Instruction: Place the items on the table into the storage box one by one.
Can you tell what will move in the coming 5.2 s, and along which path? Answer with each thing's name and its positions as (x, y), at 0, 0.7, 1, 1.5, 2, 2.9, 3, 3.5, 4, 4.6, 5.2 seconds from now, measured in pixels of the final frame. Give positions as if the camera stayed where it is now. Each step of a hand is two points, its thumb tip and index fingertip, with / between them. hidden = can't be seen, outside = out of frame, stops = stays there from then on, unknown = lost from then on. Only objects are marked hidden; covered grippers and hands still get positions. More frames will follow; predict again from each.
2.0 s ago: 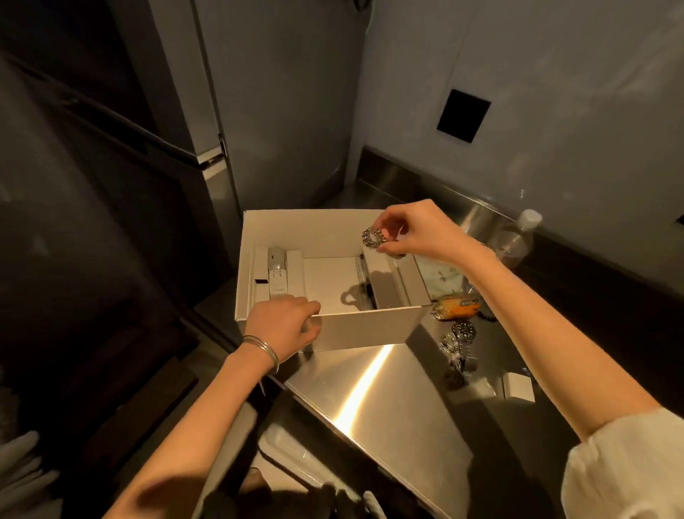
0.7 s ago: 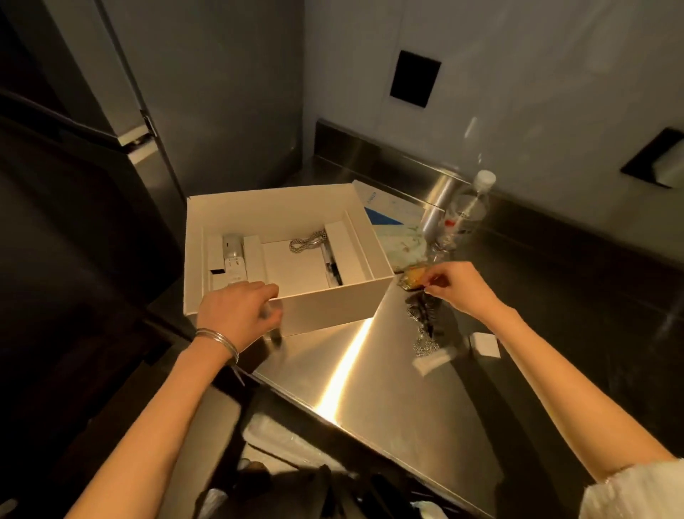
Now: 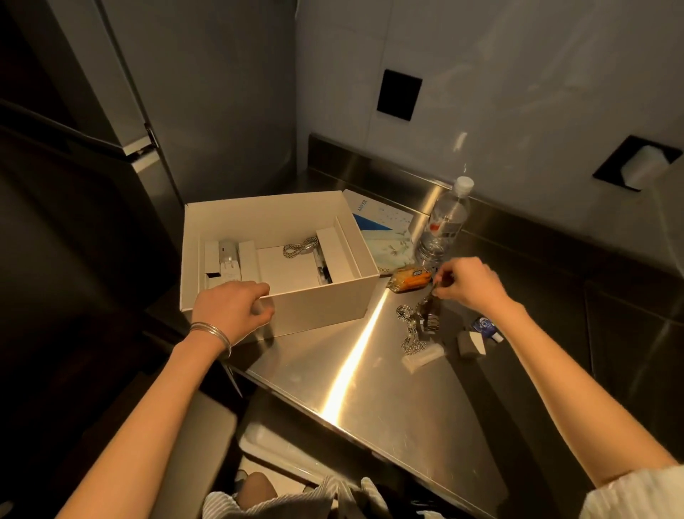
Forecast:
silver wristwatch: (431, 307) (287, 240) (259, 243) (266, 257) stops
silver chain: (411, 327) (411, 327) (411, 327) (411, 327) (411, 327) (416, 316) (406, 275) (287, 219) (279, 249) (285, 251) (285, 251)
right hand: (433, 292)/(435, 285) (291, 215)/(293, 207) (265, 230)/(268, 226) (267, 276)/(270, 269) (377, 274)/(372, 274) (411, 302)/(413, 289) (410, 266)/(409, 253) (286, 213)/(281, 201) (279, 240)/(277, 236) (351, 242)/(341, 236) (438, 370)/(426, 354)

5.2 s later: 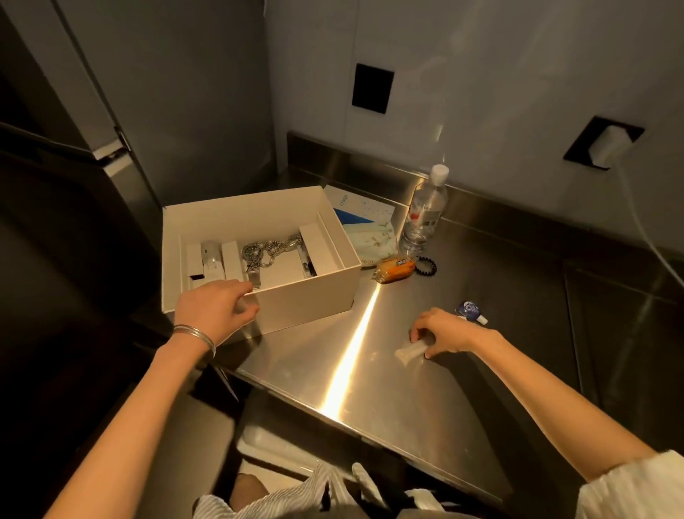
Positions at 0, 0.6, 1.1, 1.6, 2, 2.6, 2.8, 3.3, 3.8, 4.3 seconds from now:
small translucent white packet: (413, 350) (287, 226) (278, 260) (280, 255) stops
white charger cube: (453, 328) (453, 328) (453, 328) (453, 328) (449, 325) (337, 203) (286, 251) (270, 268) stops
left hand: (258, 301)/(248, 295) (256, 301)/(246, 303) (247, 300)/(240, 307) (254, 307)/(246, 302) (255, 300)/(250, 297) (257, 299)/(251, 298) (256, 300)/(249, 300) (253, 291)/(249, 293) (255, 301)/(247, 298) (260, 297)/(255, 285)
right hand: (425, 356)/(413, 341) (295, 233)/(289, 218) (285, 254)/(289, 252) (334, 241)/(327, 237) (450, 337)/(439, 318) (329, 224)/(333, 182) (290, 261)/(283, 241) (274, 283)/(272, 259) (361, 240)/(359, 237) (454, 326)/(449, 307)

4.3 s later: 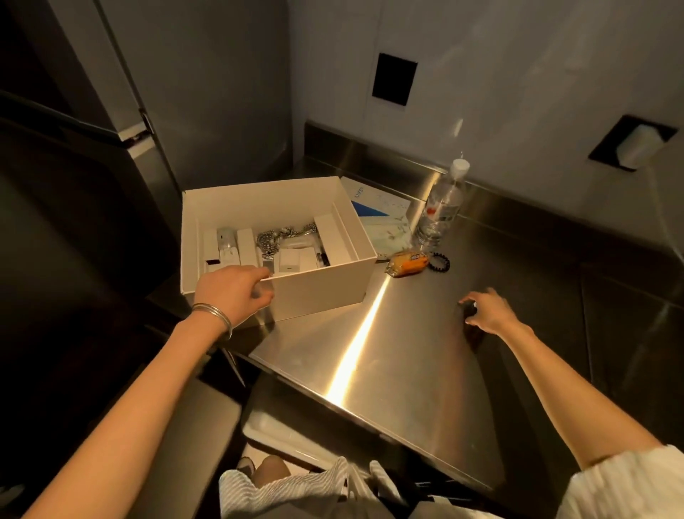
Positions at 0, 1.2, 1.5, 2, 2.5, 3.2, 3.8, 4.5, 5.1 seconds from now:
small round blue item: (468, 309) (298, 236) (288, 236) stops
orange snack packet: (407, 263) (407, 263) (407, 263) (407, 263) (398, 249) (278, 226) (260, 227) stops
black spiral hair tie: (438, 262) (438, 262) (438, 262) (438, 262) hidden hidden hidden (428, 258) (358, 191)
left hand: (276, 284)/(270, 271) (271, 279)/(265, 279) (269, 277)/(264, 277) (269, 288)/(261, 288) (271, 284)/(262, 285) (272, 280)/(265, 280) (266, 302)/(260, 296) stops
right hand: (466, 323)/(461, 304) (302, 246)/(297, 231) (289, 243)/(289, 231) (388, 231)/(384, 228) (394, 260)/(399, 242) (269, 226)/(275, 216) (377, 223)/(375, 220) (423, 278)/(429, 260) (355, 202)/(356, 199)

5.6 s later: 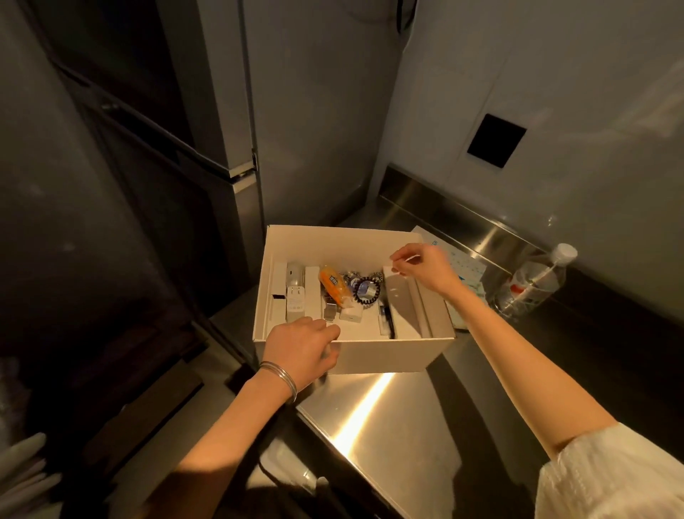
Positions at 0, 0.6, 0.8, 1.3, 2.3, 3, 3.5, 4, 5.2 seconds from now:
pale green tissue pack: (462, 310) (444, 290) (446, 280) (359, 249) (338, 265) stops
white and blue Anker box: (457, 260) (457, 260) (457, 260) (457, 260) (443, 255) (420, 214) (348, 306) (370, 302) (370, 302)
clear plastic water bottle: (531, 284) (531, 284) (531, 284) (531, 284) (531, 284) (531, 284) (531, 284) (531, 284) (416, 267)
left hand: (327, 359)/(321, 354) (336, 345)/(325, 350) (337, 343)/(326, 350) (339, 345)/(328, 349) (336, 348)/(324, 349) (322, 310)/(305, 310) (298, 310)/(298, 298) (361, 333)/(348, 326) (309, 351)/(311, 345)
right hand: (393, 262)/(388, 261) (443, 312)/(443, 292) (450, 289)/(452, 279) (370, 253)/(366, 241) (436, 284)/(445, 255) (408, 268)/(407, 209) (345, 337)/(343, 311) (507, 250)/(500, 240) (448, 186)/(453, 207)

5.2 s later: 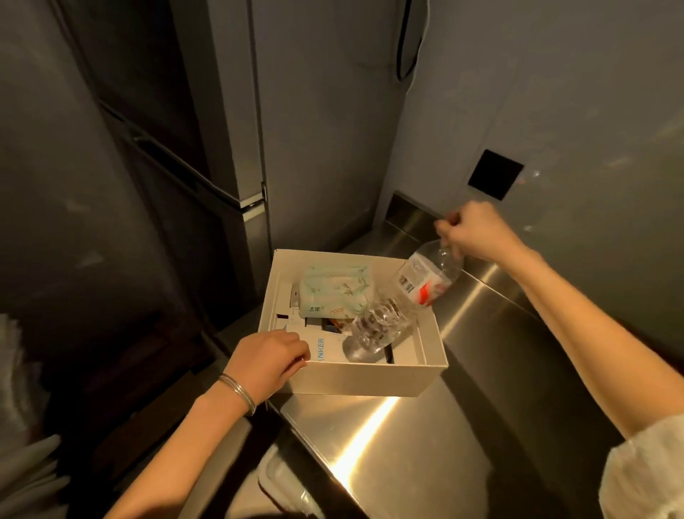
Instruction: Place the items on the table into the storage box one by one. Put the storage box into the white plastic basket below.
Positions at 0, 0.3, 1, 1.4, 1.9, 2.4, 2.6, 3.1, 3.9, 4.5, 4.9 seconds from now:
white cardboard storage box: (351, 324) (351, 324) (351, 324) (351, 324) (351, 324) (351, 324) (351, 324) (348, 320) (350, 347) (362, 492) outside
white and blue Anker box: (328, 347) (328, 347) (328, 347) (328, 347) (308, 344) (333, 349) stops
clear plastic water bottle: (406, 296) (363, 317) (396, 313) (403, 313) (394, 310) stops
left hand: (301, 372)/(304, 366) (307, 371)/(301, 365) (311, 337)/(313, 335) (296, 327)/(302, 322) (278, 331)/(285, 321) (283, 344)/(288, 340) (283, 350)/(288, 345) (334, 377)/(329, 372) (326, 393)/(327, 376) outside outside
right hand: (437, 222)/(442, 241) (394, 267)/(400, 284) (387, 267)/(404, 246) (379, 312)/(399, 264) (304, 359)/(287, 319) (347, 292)/(345, 285) (336, 295)/(335, 291) (369, 395)/(378, 369) (365, 393)/(381, 375) outside outside

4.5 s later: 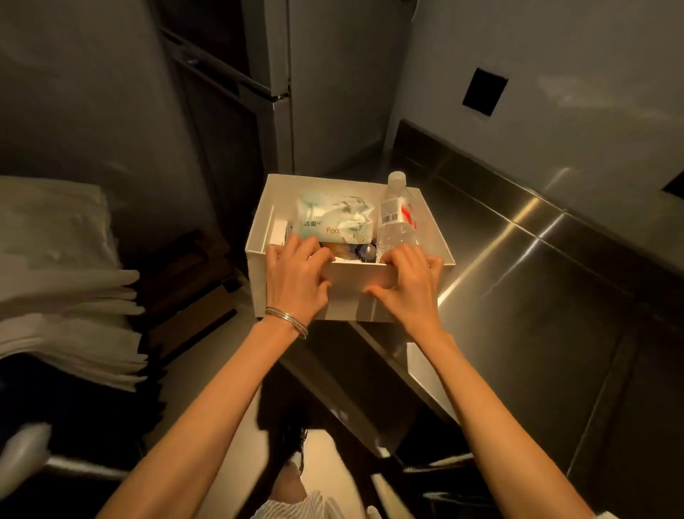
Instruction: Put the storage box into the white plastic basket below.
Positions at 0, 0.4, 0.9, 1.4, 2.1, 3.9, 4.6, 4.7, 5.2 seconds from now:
white cardboard storage box: (346, 248) (303, 302) (236, 365) (252, 410) (307, 398) (355, 375) (345, 365) (342, 362) (335, 363)
left hand: (327, 289)/(325, 262) (277, 353)/(273, 334) (203, 418)/(201, 403) (229, 451)/(228, 442) (290, 420)/(289, 417) (341, 382)/(338, 375) (331, 367)/(322, 364) (329, 366)/(318, 365) (322, 369)/(318, 362)
right hand: (363, 286)/(381, 263) (328, 350)/(345, 327) (259, 417)/(273, 397) (268, 450)/(278, 432) (318, 429)/(322, 422) (354, 400)/(363, 394) (347, 382)/(348, 379) (344, 378)/(345, 375) (337, 382)/(337, 379)

